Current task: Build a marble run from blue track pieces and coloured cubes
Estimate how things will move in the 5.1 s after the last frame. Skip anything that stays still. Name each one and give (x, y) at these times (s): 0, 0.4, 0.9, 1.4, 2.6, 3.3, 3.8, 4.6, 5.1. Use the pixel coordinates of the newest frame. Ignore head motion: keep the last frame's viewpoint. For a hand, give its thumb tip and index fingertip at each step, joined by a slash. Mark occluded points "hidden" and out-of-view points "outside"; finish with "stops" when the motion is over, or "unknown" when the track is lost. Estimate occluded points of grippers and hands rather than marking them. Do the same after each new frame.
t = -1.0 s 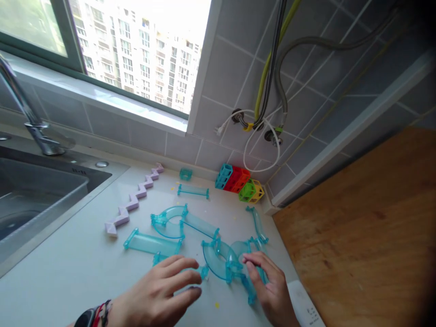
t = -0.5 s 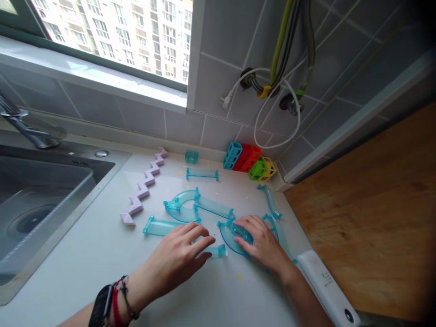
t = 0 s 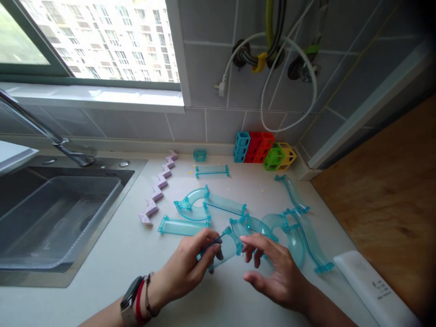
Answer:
straight blue track piece: (221, 250) (212, 263) (201, 263) (189, 263) (176, 252) (175, 260) (178, 261) (185, 250) (189, 208)
straight blue track piece: (225, 204) (225, 204) (225, 204) (220, 201) (227, 234) (219, 246) (213, 249) (205, 246) (190, 207)
left hand: (219, 249)/(222, 250) (216, 235)/(224, 247) (208, 223)/(226, 238) (200, 217)/(219, 234) (186, 219)/(206, 216) (196, 227)/(213, 222) (197, 227)/(212, 222) (191, 217)/(212, 220) (198, 196)/(194, 189)
right hand: (245, 276)/(241, 245) (241, 275)/(237, 267) (244, 234)/(237, 229) (225, 210)/(228, 200) (230, 234)/(228, 218) (223, 247)/(222, 229) (217, 251)/(220, 231) (212, 256)/(213, 232) (205, 275)/(202, 280)

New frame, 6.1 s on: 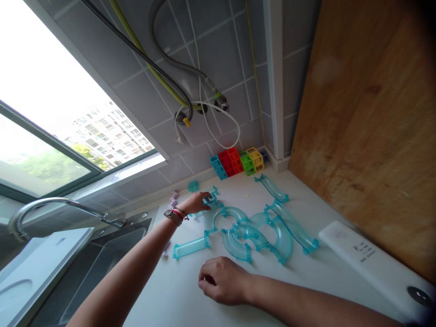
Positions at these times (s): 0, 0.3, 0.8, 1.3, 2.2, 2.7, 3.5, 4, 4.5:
straight blue track piece: (211, 193) (211, 193) (208, 191) (202, 188) (203, 200) (204, 206) stops
nested straight blue track pieces: (191, 246) (191, 246) (191, 246) (191, 246) (191, 246) (191, 246) (196, 245) (192, 252) (186, 256)
left hand: (212, 208)/(213, 200) (211, 207)/(212, 194) (206, 195)/(208, 188) (200, 194)/(202, 185) (199, 205)/(204, 195) (189, 217)/(193, 203) (192, 254)/(195, 245) (187, 261)/(192, 253) (185, 269)/(190, 254)
right hand: (201, 288)/(200, 288) (201, 287)/(200, 288) (201, 285)/(200, 286) (201, 287)/(200, 286) (201, 287)/(200, 287) (201, 287)/(200, 286) (201, 287)/(200, 287) (207, 262)/(203, 252) (200, 263)/(199, 242)

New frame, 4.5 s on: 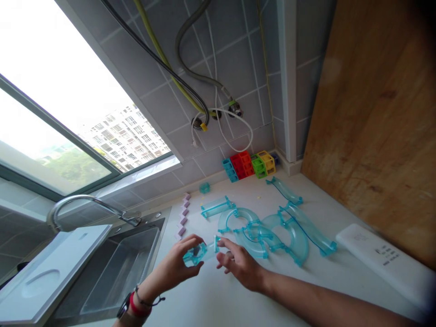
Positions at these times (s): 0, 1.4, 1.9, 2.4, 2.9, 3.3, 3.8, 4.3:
nested straight blue track pieces: (201, 253) (221, 254) (223, 254) (221, 253) (221, 254) (216, 247) (211, 245) (212, 242)
left hand: (203, 263)/(206, 249) (208, 234)/(228, 238) (208, 234)/(230, 238) (207, 234)/(229, 238) (209, 236)/(229, 238) (201, 230)/(222, 234) (197, 228)/(214, 233) (210, 230)/(217, 227)
right hand: (217, 258)/(214, 239) (225, 243)/(222, 237) (225, 243)/(224, 236) (223, 246)/(223, 237) (222, 246)/(220, 235) (226, 237)/(224, 226) (220, 251)/(220, 232) (220, 250)/(221, 230)

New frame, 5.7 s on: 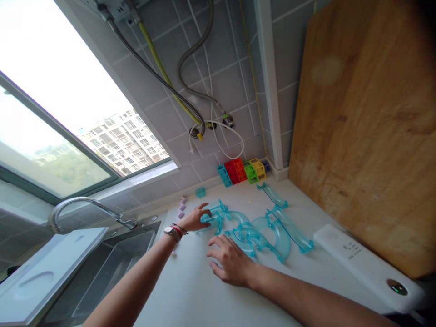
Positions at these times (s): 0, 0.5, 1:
nested straight blue track pieces: (210, 222) (198, 225) (201, 213)
left hand: (209, 226)/(211, 218) (202, 231)/(204, 222) (203, 217)/(204, 211)
right hand: (211, 264)/(207, 257) (217, 264)/(213, 244) (214, 262)/(212, 252)

